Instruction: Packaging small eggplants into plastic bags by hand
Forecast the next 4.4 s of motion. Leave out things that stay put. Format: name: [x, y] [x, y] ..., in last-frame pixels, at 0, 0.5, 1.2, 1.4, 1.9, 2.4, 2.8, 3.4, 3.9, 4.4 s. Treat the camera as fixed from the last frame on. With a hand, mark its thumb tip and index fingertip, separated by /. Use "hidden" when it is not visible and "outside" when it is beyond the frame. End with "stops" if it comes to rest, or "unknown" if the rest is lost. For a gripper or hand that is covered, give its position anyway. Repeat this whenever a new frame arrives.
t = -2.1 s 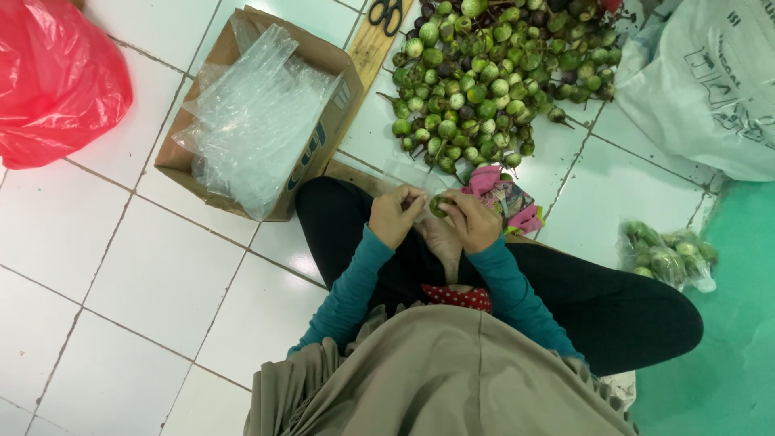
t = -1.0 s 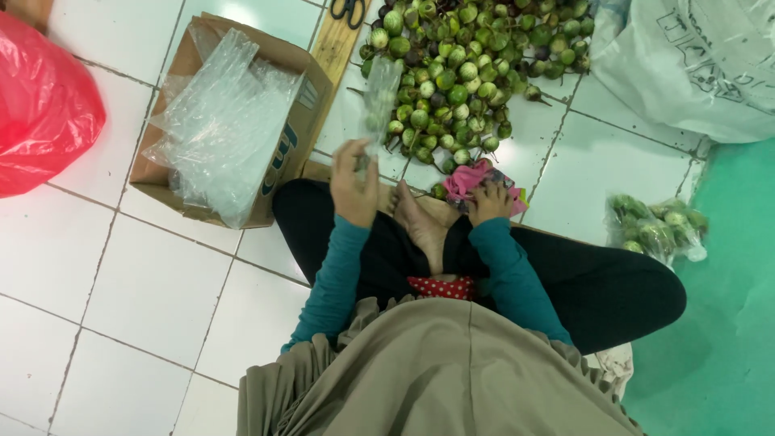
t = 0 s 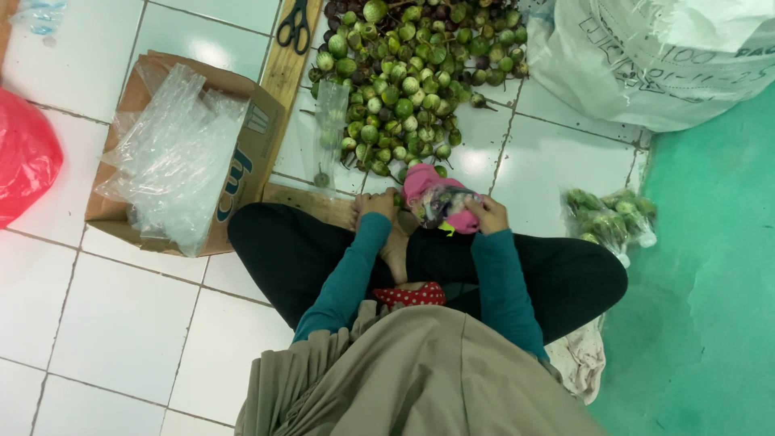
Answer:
pink patterned cloth: [441, 201] [606, 284] [418, 233] [428, 238] [426, 239] [442, 240] [424, 249] [421, 232] [421, 240] [434, 240]
small round green eggplant: [398, 200] [398, 187] [409, 231] [415, 231] [414, 233] [410, 232] [409, 242] [413, 232] [416, 236] [411, 223]
left hand: [383, 210]/[390, 194] [403, 197]/[392, 179] [423, 230]/[422, 214] [425, 236]/[427, 216] [413, 240]/[420, 218] [401, 243]/[389, 203] [409, 252]/[404, 211] [416, 244]/[416, 220] [413, 236]/[422, 232] [409, 236]/[403, 201]
right hand: [459, 198]/[462, 199] [596, 249]/[549, 259] [425, 228]/[435, 223] [445, 220]/[454, 216] [436, 235]/[448, 225] [463, 235]/[475, 231] [443, 230]/[451, 226] [416, 244]/[420, 234] [420, 253]/[426, 234] [456, 227]/[452, 219]

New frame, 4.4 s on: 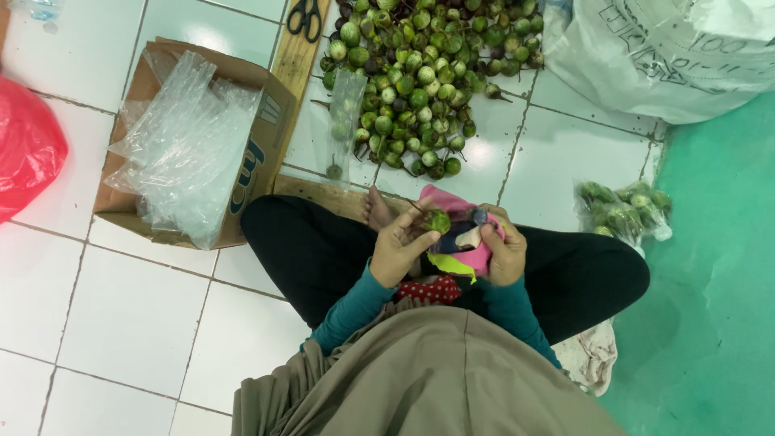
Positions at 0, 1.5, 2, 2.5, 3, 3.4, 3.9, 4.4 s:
pink patterned cloth: [460, 239] [446, 235] [464, 234] [443, 247] [452, 212] [445, 232] [440, 237] [444, 226]
small round green eggplant: [438, 222] [435, 229] [427, 222] [426, 223] [425, 235] [440, 223] [434, 231] [426, 234]
left hand: [437, 235]/[430, 199] [440, 242]/[414, 188] [431, 237]/[406, 186] [432, 237]/[403, 186] [441, 235]/[425, 190] [441, 237]/[420, 191] [440, 243]/[427, 201] [441, 242]/[417, 189]
right hand: [483, 226]/[478, 217] [466, 222]/[449, 242] [492, 211]/[484, 223] [445, 233]/[437, 244] [435, 231]/[436, 203] [461, 209]/[454, 226] [440, 217]/[441, 231] [435, 227]/[435, 224]

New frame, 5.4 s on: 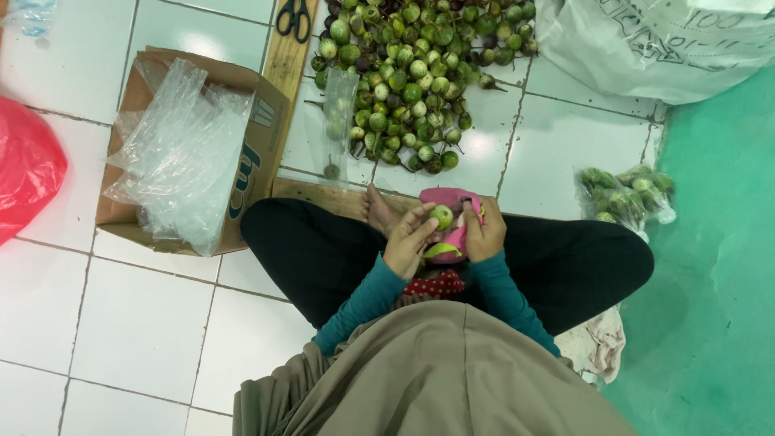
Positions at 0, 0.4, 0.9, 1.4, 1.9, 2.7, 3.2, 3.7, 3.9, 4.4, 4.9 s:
clear narrow plastic bag: [338, 122] [338, 122] [338, 122] [338, 87] [345, 122] [333, 168] [328, 171] [318, 141] [317, 141] [333, 113] [340, 123]
pink patterned cloth: [452, 224] [432, 220] [437, 234] [437, 234] [437, 234] [437, 234] [437, 234] [438, 234] [435, 238] [482, 208] [506, 182]
small round green eggplant: [441, 217] [406, 214] [398, 173] [431, 163] [421, 140] [332, 133] hidden hidden hidden hidden [328, 153]
left hand: [438, 221]/[435, 203] [402, 214]/[400, 206] [393, 173]/[386, 174] [350, 75]/[346, 60] [345, 116]/[340, 117] [319, 157]/[317, 156] [309, 161]/[305, 159] [317, 149]/[311, 147] [317, 141]/[312, 141] [335, 120]/[328, 117] [444, 131]/[455, 120]
right hand: [468, 203]/[465, 204] [430, 220]/[435, 198] [397, 174]/[400, 170] [419, 156]/[423, 153] [398, 135]/[398, 125] [329, 139]/[322, 135] [339, 137]/[331, 130] [426, 211]/[451, 207] [418, 223]/[440, 208] [488, 206]/[494, 189] [515, 164]/[521, 165]

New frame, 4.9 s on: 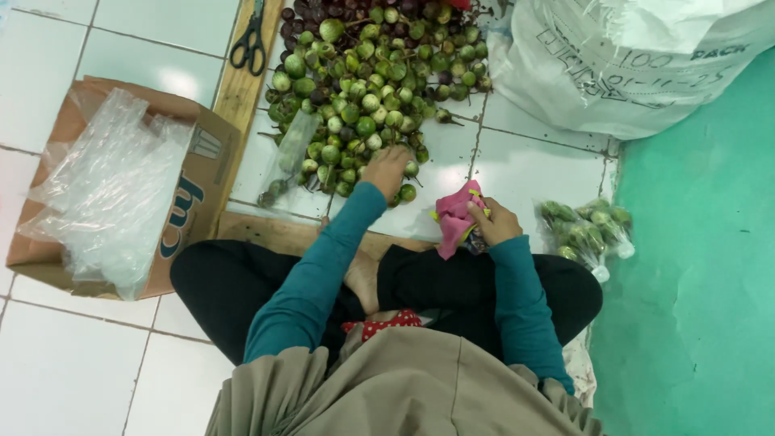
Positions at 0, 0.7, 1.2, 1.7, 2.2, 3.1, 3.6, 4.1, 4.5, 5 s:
pink patterned cloth: [460, 219] [460, 219] [460, 213] [451, 221] [405, 239] [429, 233] stops
small green and white eggplant: [411, 168] [412, 195] [389, 219] [395, 238] hidden hidden [401, 241] [413, 241] [413, 247] hidden
left hand: [399, 168]/[410, 157] [409, 187]/[420, 174] [392, 221]/[383, 212] [390, 237]/[393, 227] [407, 244]/[407, 242] [419, 247]/[416, 243] [409, 242]/[401, 224] [412, 246]/[409, 228] [415, 251]/[415, 235] [404, 235]/[401, 222]
right hand: [465, 202]/[475, 202] [465, 201]/[484, 191] [465, 211]/[480, 189] [477, 205]/[477, 219] [397, 258]/[395, 243] [420, 243]/[422, 244] [416, 243]/[417, 233] [433, 221]/[433, 213] [428, 220]/[428, 214] [405, 229]/[404, 220]

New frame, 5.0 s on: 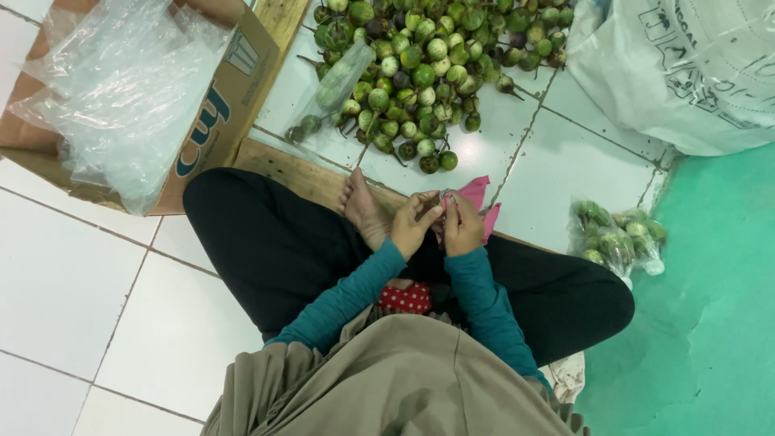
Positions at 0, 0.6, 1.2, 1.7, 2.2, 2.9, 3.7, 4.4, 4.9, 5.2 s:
small green and white eggplant: hidden hidden [441, 202] [456, 214] [453, 217] [461, 215] hidden hidden hidden [443, 216]
left hand: [443, 205]/[439, 190] [442, 203]/[446, 201] [446, 207]/[445, 185] [455, 224]/[453, 198] [451, 223]/[456, 202] [454, 224]/[455, 191] [436, 221]/[445, 185] [439, 220]/[438, 181] [434, 207]/[439, 200] [434, 206]/[438, 210]
right hand: [446, 198]/[446, 188] [442, 207]/[444, 201] [460, 203]/[463, 194] [483, 192]/[482, 185] [473, 195]/[471, 186] [479, 190]/[478, 184] [444, 205]/[450, 196] [443, 205]/[447, 202] [438, 209]/[445, 201] [462, 196]/[463, 192]

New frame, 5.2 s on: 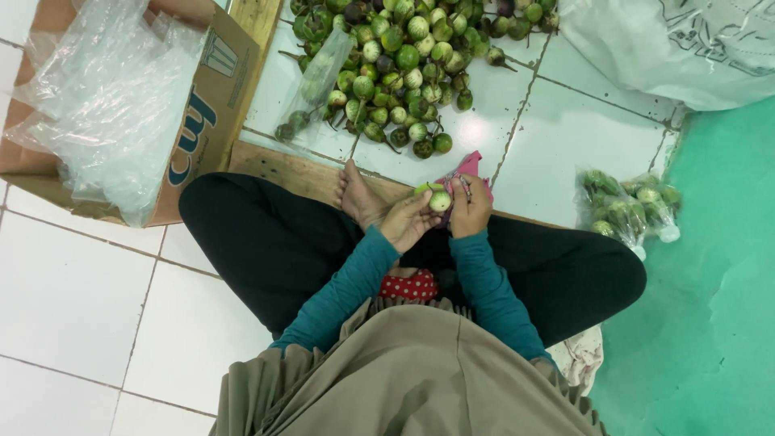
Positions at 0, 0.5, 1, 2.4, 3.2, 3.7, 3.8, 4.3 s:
clear narrow plastic bag: [315, 85] [315, 85] [315, 85] [315, 85] [279, 97] [296, 131] [302, 131] [319, 164]
small green and white eggplant: [440, 201] [436, 205] [430, 197] [351, 133] hidden hidden hidden hidden
left hand: [430, 192]/[434, 195] [432, 195]/[437, 199] [432, 192]/[433, 177] [353, 136]/[331, 106] [259, 109]/[255, 93] [283, 125]/[283, 126] [293, 122]/[287, 120] [314, 136]/[308, 139]
right hand: [455, 178]/[457, 174] [446, 180]/[444, 176] [455, 175]/[448, 182] [364, 120]/[365, 126] [280, 103]/[289, 104] [264, 173]/[276, 173] [281, 170]/[285, 170] [301, 179]/[298, 182]

